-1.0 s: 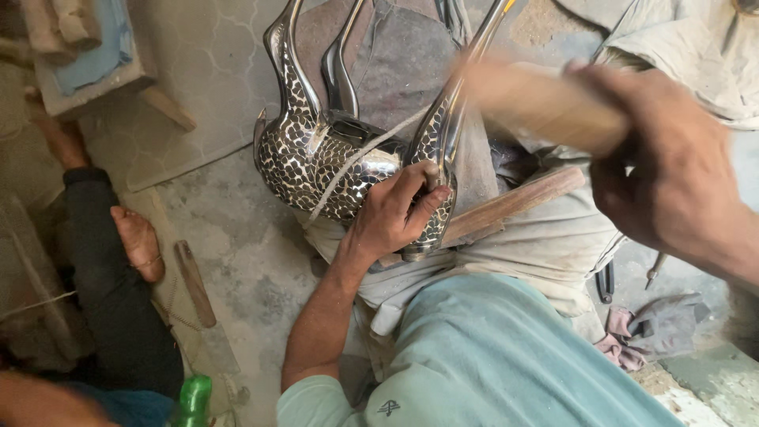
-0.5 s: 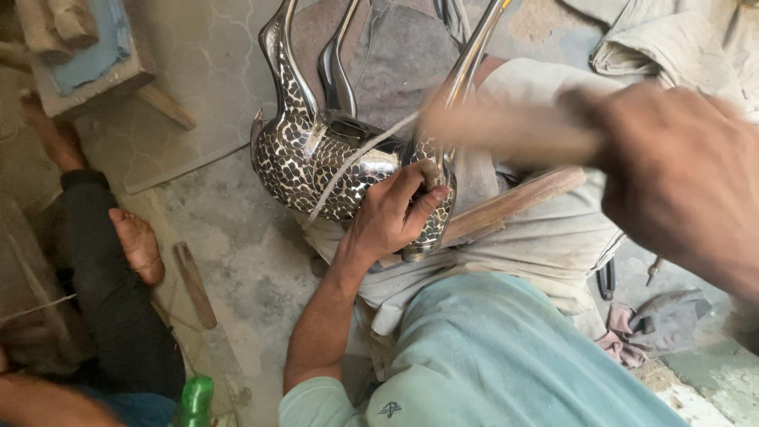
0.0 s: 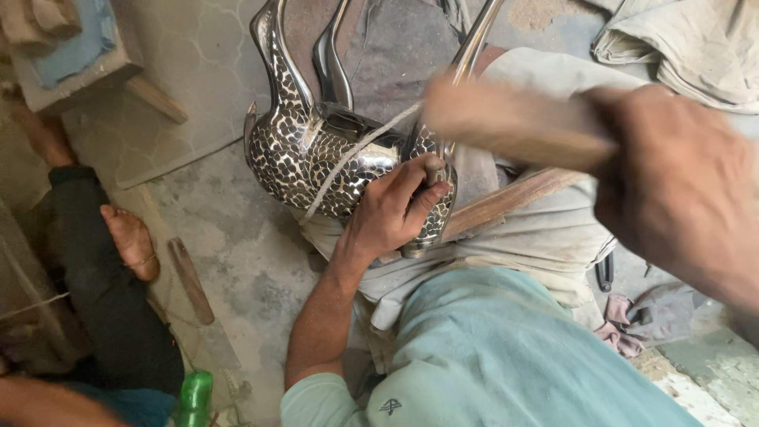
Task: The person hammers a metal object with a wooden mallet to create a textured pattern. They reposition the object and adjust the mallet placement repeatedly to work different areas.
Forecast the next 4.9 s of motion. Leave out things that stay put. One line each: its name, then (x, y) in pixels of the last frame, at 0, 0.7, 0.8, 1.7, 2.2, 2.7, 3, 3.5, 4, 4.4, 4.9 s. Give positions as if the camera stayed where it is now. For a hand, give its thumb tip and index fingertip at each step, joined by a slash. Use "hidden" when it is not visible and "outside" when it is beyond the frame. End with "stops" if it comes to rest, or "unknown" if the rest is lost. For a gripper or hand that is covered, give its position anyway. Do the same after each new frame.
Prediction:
wooden mallet: (528, 125) (650, 101) (656, 114) (469, 120) (458, 139) (468, 138) (456, 134) (443, 109) (524, 124) (525, 69) (406, 48)
small metal punch: (434, 170) (435, 171) (447, 173) (399, 176) hidden hidden hidden (401, 186) (360, 180) (381, 167) (387, 169)
patterned metal animal figurine: (340, 163) (336, 162) (337, 164) (333, 169) (327, 170) (335, 165) (328, 168) (337, 168) (334, 162) stops
left hand: (445, 191)/(439, 165) (450, 191)/(440, 159) (453, 195)/(445, 162) (421, 188)/(404, 170) (421, 185)/(411, 178) (420, 184)/(412, 174) (420, 185)/(412, 178) (423, 197)/(415, 187) (394, 192)/(371, 176) (413, 179)/(393, 170) (416, 181)/(399, 185)
right hand: (614, 158)/(590, 100) (627, 160)/(606, 111) (620, 159)/(607, 115) (594, 120)/(533, 73) (577, 120)/(542, 99) (563, 122)/(525, 84) (562, 127)/(531, 87) (504, 153)/(491, 90) (628, 126)/(599, 77) (624, 87)/(583, 36) (519, 77)/(449, 19)

